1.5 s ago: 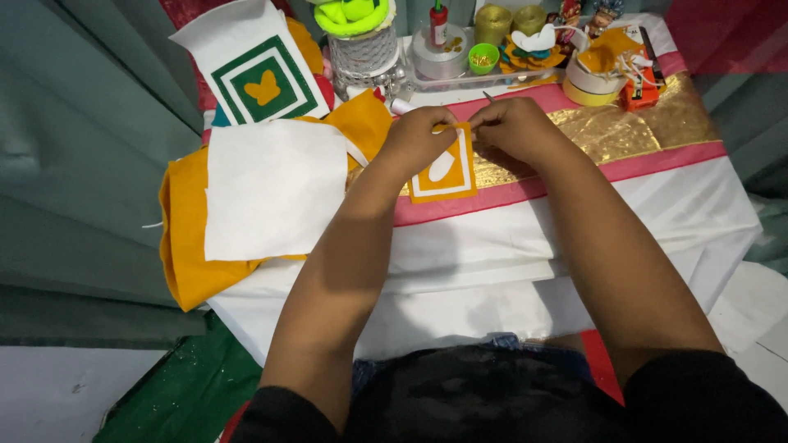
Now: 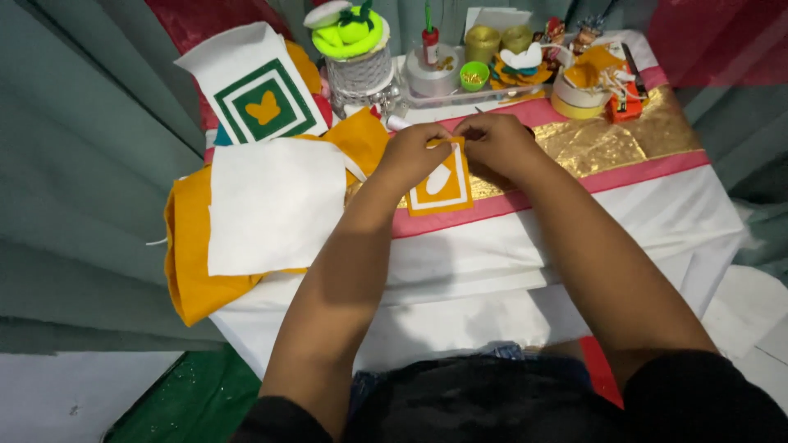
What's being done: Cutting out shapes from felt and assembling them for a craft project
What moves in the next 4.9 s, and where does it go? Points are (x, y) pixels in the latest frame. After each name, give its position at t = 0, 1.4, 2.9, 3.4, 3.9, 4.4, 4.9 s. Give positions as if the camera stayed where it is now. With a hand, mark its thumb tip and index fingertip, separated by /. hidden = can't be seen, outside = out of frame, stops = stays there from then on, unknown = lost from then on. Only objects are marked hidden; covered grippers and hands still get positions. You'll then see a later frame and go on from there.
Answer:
sewing needle with white thread: hidden hidden (460, 137) (497, 112) (558, 172) (465, 134) (463, 145)
right hand: (465, 151)/(454, 133) (472, 134)/(457, 108) (466, 137)/(459, 130) (511, 95)/(518, 94) (604, 157)/(615, 143) (477, 133)/(464, 123) (471, 152)/(465, 145)

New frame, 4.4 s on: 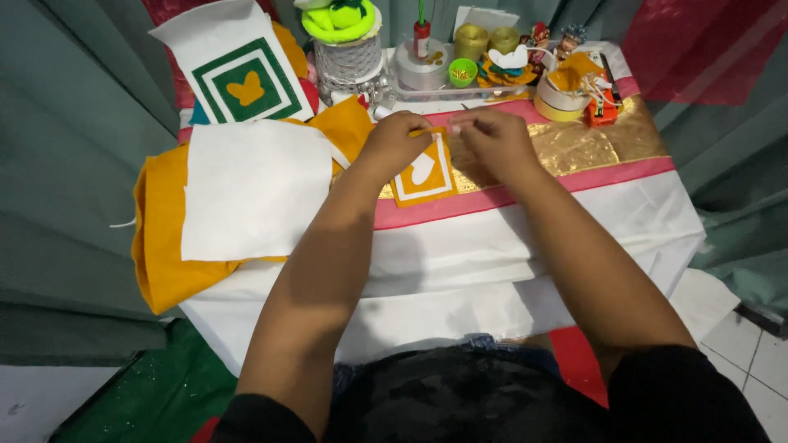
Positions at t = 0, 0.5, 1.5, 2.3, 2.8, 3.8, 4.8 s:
sewing needle with white thread: (451, 127) (447, 138) hidden hidden (450, 136) (479, 83) (517, 73)
left hand: (431, 136)/(435, 132) (429, 135)/(433, 132) (431, 138)/(436, 134) (443, 139)/(437, 136) (444, 140)/(448, 135) (447, 148)/(451, 146) (450, 149)/(455, 147)
right hand: (462, 126)/(450, 115) (455, 145)/(449, 138) (456, 148)/(450, 140) (447, 145)/(443, 136) (458, 138)/(451, 135) (482, 76)/(483, 79) (525, 56)/(522, 54)

